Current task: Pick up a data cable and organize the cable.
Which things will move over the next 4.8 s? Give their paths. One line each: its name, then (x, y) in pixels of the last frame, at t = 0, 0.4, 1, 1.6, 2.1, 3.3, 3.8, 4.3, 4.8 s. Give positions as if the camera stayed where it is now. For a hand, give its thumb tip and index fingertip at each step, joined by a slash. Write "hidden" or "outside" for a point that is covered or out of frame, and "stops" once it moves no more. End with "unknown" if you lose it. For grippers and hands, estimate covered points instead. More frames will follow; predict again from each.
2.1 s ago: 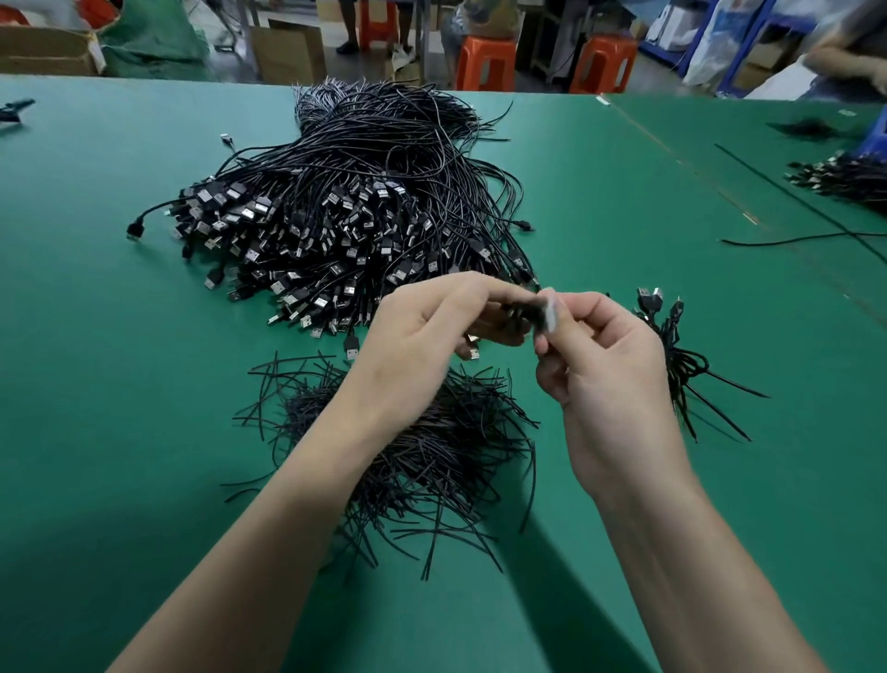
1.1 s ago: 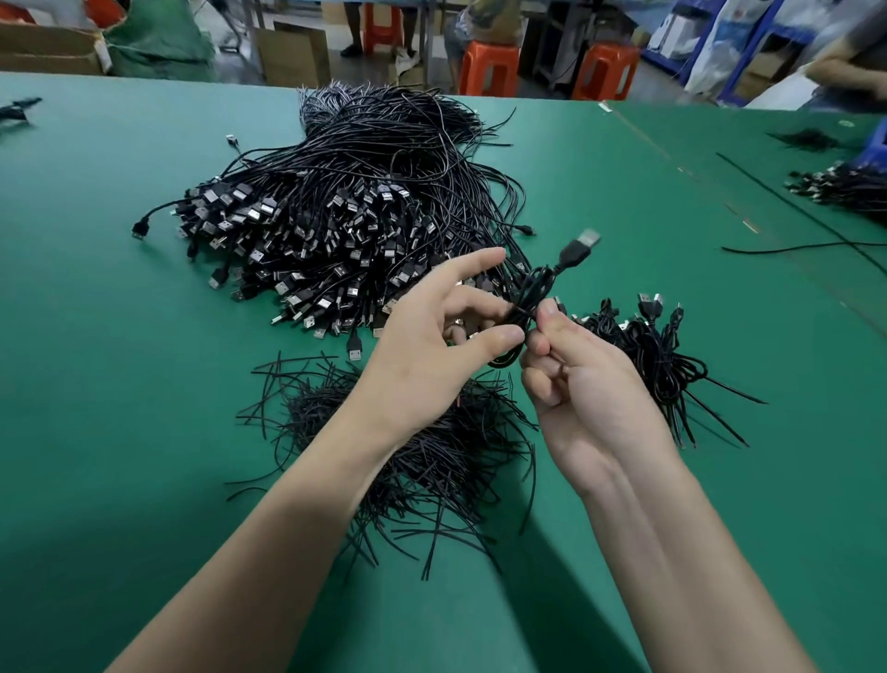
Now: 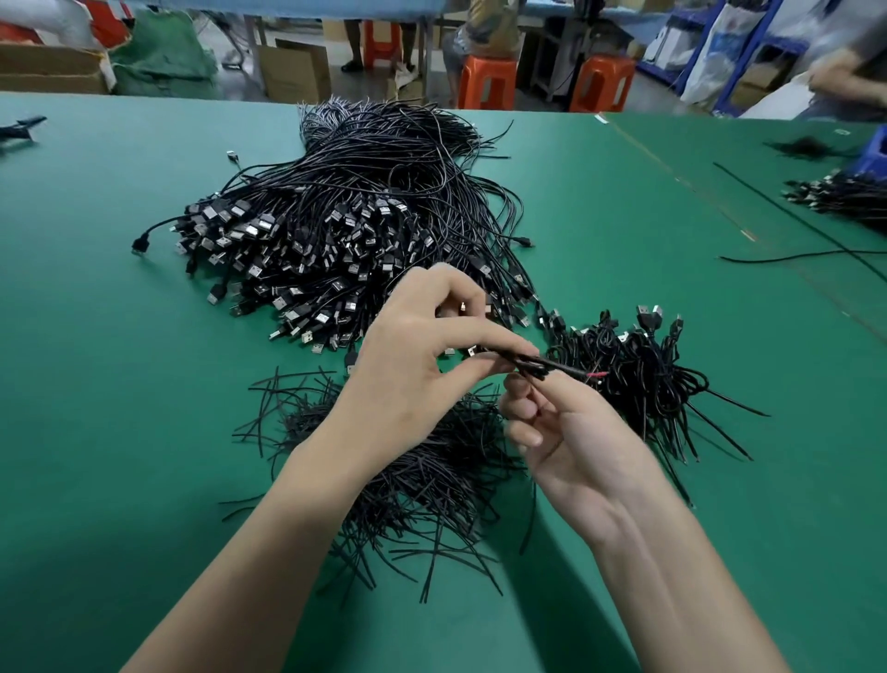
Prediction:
black USB cable: (524, 364) (562, 353) hidden hidden hidden hidden hidden hidden hidden
black USB cable: hidden hidden hidden (439, 297) (473, 330) (480, 279) (441, 274) (447, 273) (422, 306)
left hand: (497, 351)/(525, 336) (478, 348)/(515, 323) (365, 224)/(334, 234) (473, 392)/(464, 414) (439, 326)/(451, 296) (441, 277)/(442, 307) (413, 283)/(389, 311) (419, 256)/(424, 277) (415, 274)/(403, 287)
right hand: (508, 364)/(501, 360) (552, 333)/(569, 338) (540, 341)/(542, 338) (506, 310)/(429, 350) (486, 316)/(469, 357) (476, 195)/(422, 201) (430, 239)/(405, 252) (445, 279)/(445, 323) (419, 277)/(407, 350)

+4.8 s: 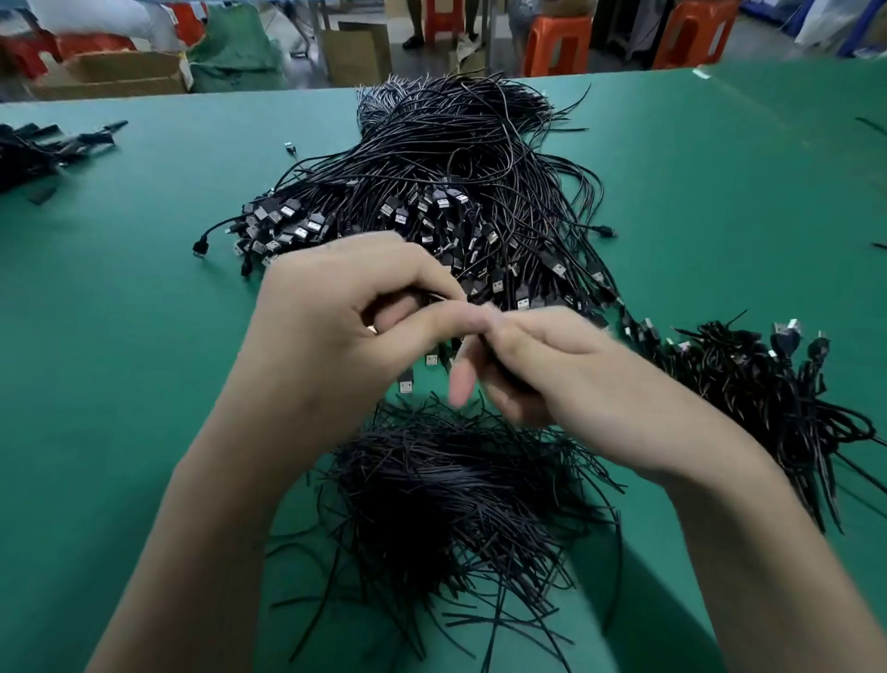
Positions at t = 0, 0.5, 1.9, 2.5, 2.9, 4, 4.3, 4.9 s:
black USB cable: (488, 340) (593, 295) (461, 322) (510, 283) (574, 242) (467, 277) (501, 269) (503, 268)
left hand: (480, 301)/(463, 315) (527, 340)/(550, 336) (455, 282)/(458, 289) unknown
right hand: (484, 302)/(468, 395) (610, 199)/(551, 215) (470, 297)/(498, 314) (538, 235)/(468, 261) (558, 228)/(541, 287) (478, 299)/(483, 357) (505, 274)/(518, 338) (515, 275)/(528, 338)

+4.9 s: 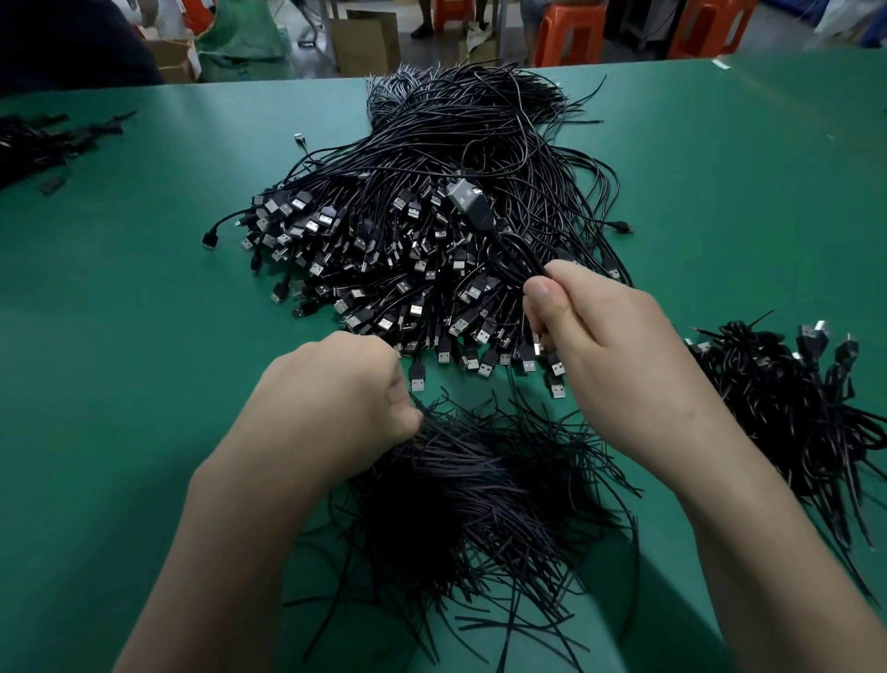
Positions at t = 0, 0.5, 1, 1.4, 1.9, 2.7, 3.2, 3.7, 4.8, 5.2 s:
black USB cable: (524, 266) (514, 263) (504, 274) (525, 262) (497, 276) (510, 277) (520, 302) (506, 299) (497, 292) (528, 308)
black twist tie: hidden (480, 352) (496, 340) (526, 329) (499, 298) (515, 296) (527, 313) (517, 304) (512, 293) (533, 305)
left hand: (419, 400)/(397, 415) (466, 334)/(456, 349) (487, 324)/(489, 338) (514, 335)/(512, 323) (483, 308)/(498, 300) (509, 303)/(525, 306) (521, 299)/(547, 334) (501, 306)/(513, 345) (489, 301)/(503, 294) (473, 303)/(519, 290)
right hand: (536, 274)/(548, 339) (518, 272)/(522, 336) (507, 282)/(533, 340) (536, 262)/(546, 313) (508, 286)/(533, 331) (518, 284)/(518, 350) (523, 301)/(543, 375) (512, 324)/(513, 361) (511, 288)/(520, 302) (533, 298)/(526, 299)

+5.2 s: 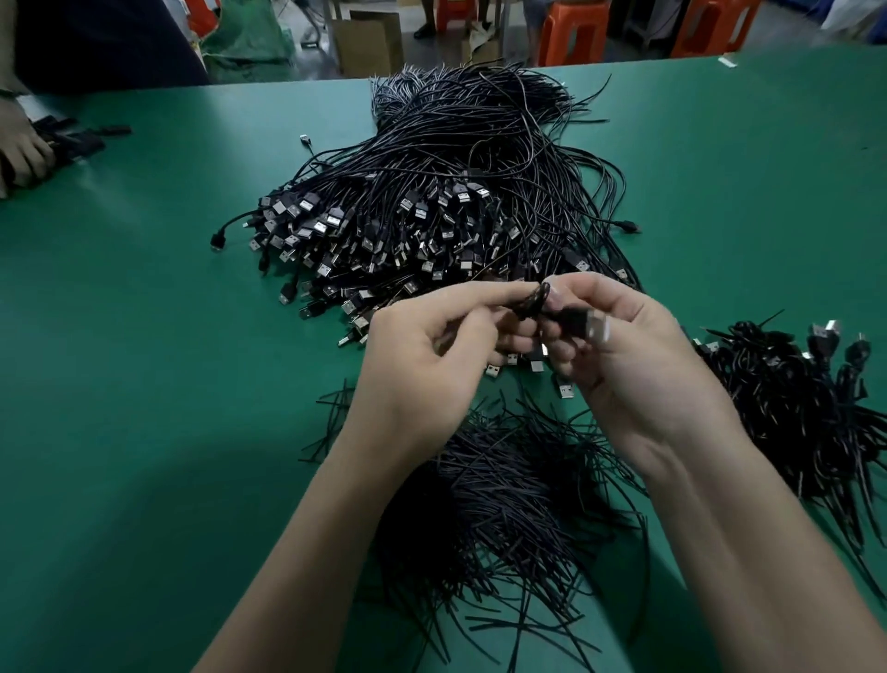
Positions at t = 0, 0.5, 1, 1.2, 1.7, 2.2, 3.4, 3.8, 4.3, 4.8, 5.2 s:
black USB cable: (538, 308) (521, 293) (526, 320) (520, 289) (530, 326) (542, 296) hidden (778, 384) stops
black USB cable: hidden hidden hidden hidden hidden hidden hidden hidden (469, 281) (534, 354) (494, 313)
left hand: (482, 304)/(529, 290) (509, 330)/(502, 255) (515, 320)/(527, 318) (527, 324)/(502, 264) (474, 294)/(524, 294) (512, 322)/(535, 274) (417, 299)/(392, 316) (431, 280)/(393, 291) (475, 275)/(440, 326) (559, 437)/(521, 491) (475, 311)/(511, 258)
right hand: (543, 298)/(536, 300) (530, 290)/(532, 301) (528, 295)/(527, 308) (534, 280)/(539, 299) (531, 302)/(535, 307) (530, 314)/(535, 308) (718, 269)/(740, 301) (600, 311)/(608, 319) (569, 285)/(551, 342) (521, 315)/(478, 318) (498, 314)/(517, 361)

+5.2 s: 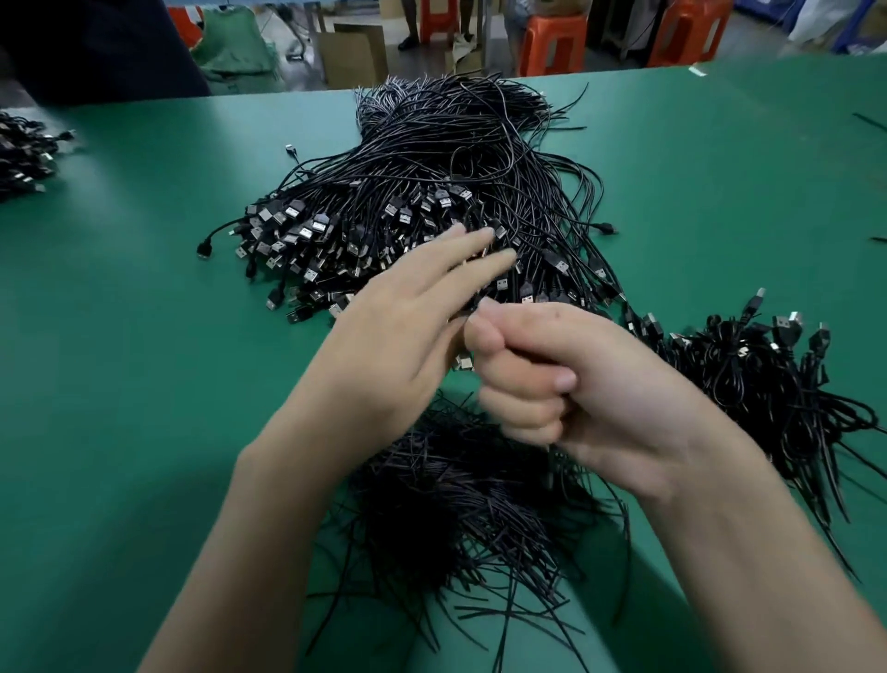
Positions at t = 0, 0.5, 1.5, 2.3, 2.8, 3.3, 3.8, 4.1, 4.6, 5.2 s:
black USB cable: (474, 308) (550, 356) (496, 364) (588, 270) (517, 344) (579, 272) (479, 354) (488, 364) (469, 363) (499, 315)
left hand: (456, 308)/(490, 257) (513, 364)/(525, 349) unknown
right hand: (476, 309)/(494, 351) (557, 264)/(559, 321) (492, 293)/(466, 473) (570, 233)/(522, 270) (499, 312)/(494, 371) (555, 254)/(520, 284) (469, 377)/(451, 429) (469, 375)/(443, 426) (477, 349)/(474, 369) (508, 271)/(427, 347)

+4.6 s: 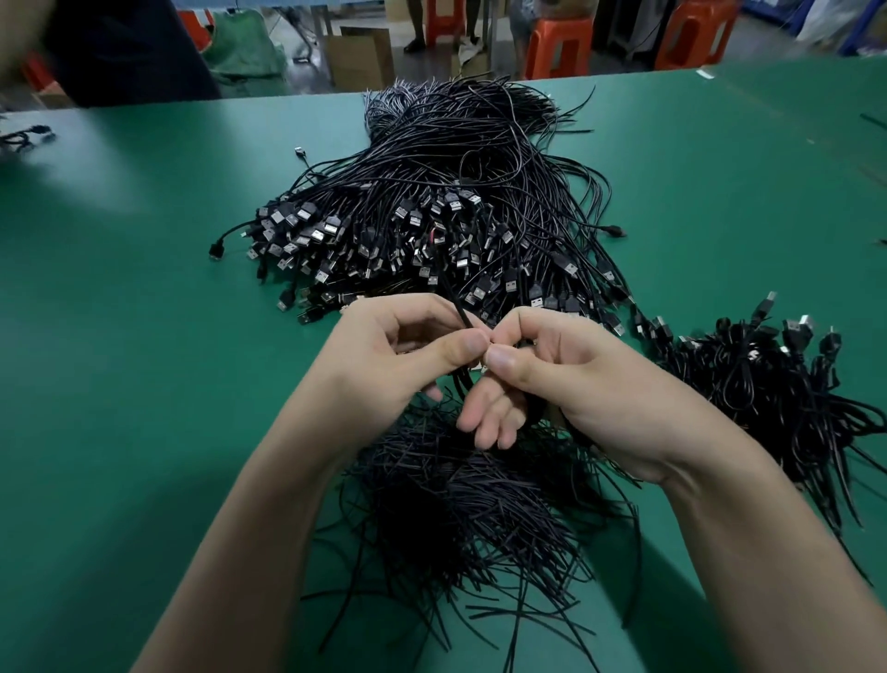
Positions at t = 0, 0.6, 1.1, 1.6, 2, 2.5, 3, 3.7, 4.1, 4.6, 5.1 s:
black USB cable: (482, 364) (512, 316) (582, 287) (498, 326) (496, 315) (540, 273) (573, 255) (553, 252) (521, 278) (506, 284) (505, 298)
black twist tie: hidden hidden hidden hidden hidden hidden hidden (473, 330) (504, 316) (491, 308) (527, 321)
left hand: (486, 341)/(489, 346) (491, 309)/(496, 307) (472, 293)/(487, 275) (489, 322)/(501, 359) (476, 294)/(480, 357) (490, 399)/(479, 400) (474, 453)/(458, 450) (459, 331)/(477, 318) (489, 318)/(522, 292) (482, 315)/(503, 307) (497, 315)/(513, 324)
right hand: (490, 350)/(487, 370) (521, 273)/(440, 347) (565, 260)/(548, 307) (495, 320)/(508, 394) (497, 320)/(482, 366) (529, 291)/(533, 342) (566, 261)/(557, 314) (548, 271)/(547, 326) (519, 292)/(529, 345) (502, 301)/(511, 356) (499, 320)/(516, 373)

